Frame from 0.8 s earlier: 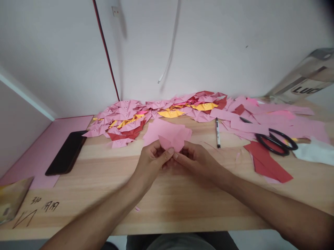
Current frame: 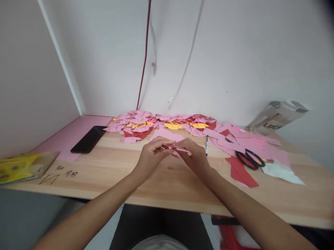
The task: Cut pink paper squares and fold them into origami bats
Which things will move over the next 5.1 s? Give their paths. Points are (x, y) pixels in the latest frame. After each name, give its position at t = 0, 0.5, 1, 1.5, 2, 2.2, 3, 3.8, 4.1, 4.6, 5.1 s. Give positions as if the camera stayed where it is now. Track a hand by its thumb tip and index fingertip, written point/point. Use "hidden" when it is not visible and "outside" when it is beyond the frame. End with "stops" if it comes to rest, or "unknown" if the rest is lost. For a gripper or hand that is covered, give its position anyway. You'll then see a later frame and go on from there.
partly folded pink origami bat: (174, 149) (176, 160) (170, 145) (172, 150) (175, 153) (176, 154) (175, 156) (174, 155) (173, 159) (173, 152) (171, 151)
left hand: (174, 150)/(176, 146) (173, 156)/(177, 158) (171, 149)/(169, 153) (171, 158)/(172, 142) (175, 158)/(171, 156) (174, 159)/(170, 163) (174, 160)/(170, 168) (173, 161)/(169, 169) (174, 161)/(168, 168) (171, 154)/(167, 160) (170, 152)/(167, 159)
right hand: (176, 149)/(173, 151) (180, 152)/(172, 155) (172, 152)/(172, 156) (168, 156)/(168, 163) (171, 151)/(176, 161) (170, 154)/(174, 157) (173, 147)/(177, 157) (170, 153)/(177, 161) (170, 153)/(175, 162) (170, 152)/(174, 158) (172, 148)/(176, 160)

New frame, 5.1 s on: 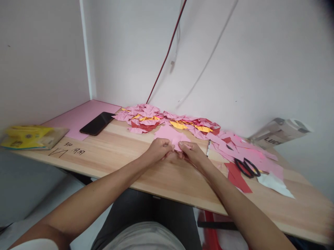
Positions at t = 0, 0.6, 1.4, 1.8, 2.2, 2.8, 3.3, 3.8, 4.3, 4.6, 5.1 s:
left hand: (176, 146)/(171, 152) (177, 148)/(172, 153) (177, 150)/(175, 155) (177, 152)/(175, 156) (177, 154)/(175, 158) (175, 150)/(173, 154) (176, 147)/(171, 152) (177, 147)/(173, 153) (178, 150)/(175, 155) (176, 153)/(175, 157) (176, 150)/(175, 155)

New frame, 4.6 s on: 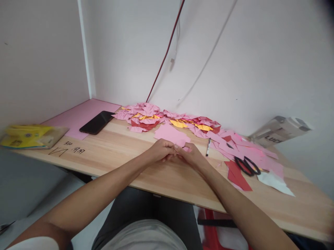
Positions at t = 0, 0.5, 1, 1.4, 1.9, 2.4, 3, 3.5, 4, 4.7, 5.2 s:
left hand: (176, 152)/(175, 156) (176, 149)/(175, 153) (176, 145)/(173, 151) (176, 145)/(174, 150) (175, 143)/(171, 148) (173, 141)/(168, 145) (174, 140)/(173, 144) (173, 140)/(170, 144) (176, 143)/(172, 145) (174, 146)/(172, 143) (175, 147)/(174, 140)
right hand: (175, 146)/(176, 155) (178, 142)/(181, 152) (179, 141)/(183, 152) (179, 141)/(185, 152) (178, 142)/(180, 154) (190, 142)/(181, 135) (181, 142)/(180, 144) (181, 144)/(182, 133) (178, 145)/(176, 145) (180, 145)/(178, 147) (180, 143)/(181, 146)

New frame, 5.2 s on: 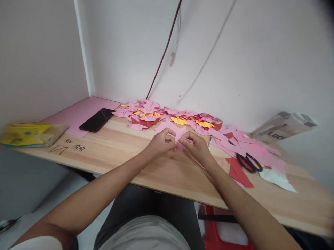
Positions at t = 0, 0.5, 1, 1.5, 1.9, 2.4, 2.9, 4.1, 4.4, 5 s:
left hand: (176, 144)/(175, 137) (174, 144)/(174, 137) (178, 143)/(174, 142) (178, 143)/(174, 142) (177, 147)/(177, 149) (177, 146)/(176, 148) (177, 145)/(176, 148) (179, 145)/(177, 149) (179, 143)/(177, 149) (173, 141)/(176, 141)

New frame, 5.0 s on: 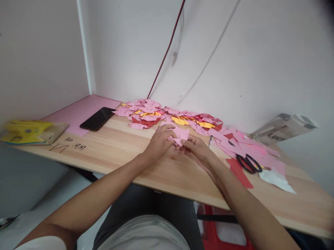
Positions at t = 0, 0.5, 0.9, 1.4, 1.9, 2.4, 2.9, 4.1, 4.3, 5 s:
left hand: (174, 141)/(177, 141) (178, 142)/(180, 139) (181, 143)/(181, 140) (180, 143)/(182, 143) (177, 139)/(178, 140) (179, 138)/(179, 139) (178, 137)/(178, 140) (179, 138)/(176, 138) (179, 138)/(174, 139) (176, 139)/(175, 132)
right hand: (180, 141)/(180, 143) (182, 138)/(189, 143) (182, 138)/(189, 143) (182, 140)/(187, 145) (183, 137)/(184, 139) (181, 139)/(182, 139) (181, 140)/(182, 142) (182, 139)/(184, 140) (182, 138)/(185, 138) (179, 141)/(181, 140)

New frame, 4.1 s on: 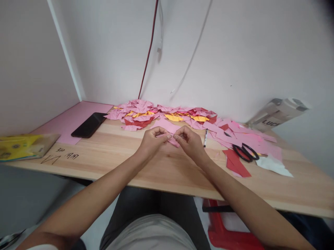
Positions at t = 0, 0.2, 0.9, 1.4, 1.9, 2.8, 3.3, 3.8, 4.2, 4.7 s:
partly folded pink origami bat: (173, 140) (173, 140) (170, 138) (171, 135) (168, 138) (169, 136) (170, 135) (169, 134) (170, 131) (168, 130)
left hand: (171, 136)/(168, 137) (172, 136)/(167, 137) (169, 137)/(168, 130) (174, 136)/(171, 136) (172, 136)/(168, 142) (171, 135)/(166, 142) (170, 136)/(167, 141) (172, 137)/(167, 141) (172, 135)/(166, 141) (168, 129)/(166, 136)
right hand: (175, 136)/(177, 138) (175, 136)/(178, 136) (172, 138)/(174, 138) (174, 136)/(177, 141) (170, 141)/(174, 148) (170, 141)/(174, 147) (170, 143)/(176, 147) (170, 142)/(172, 148) (169, 140)/(170, 146) (167, 139)/(170, 147)

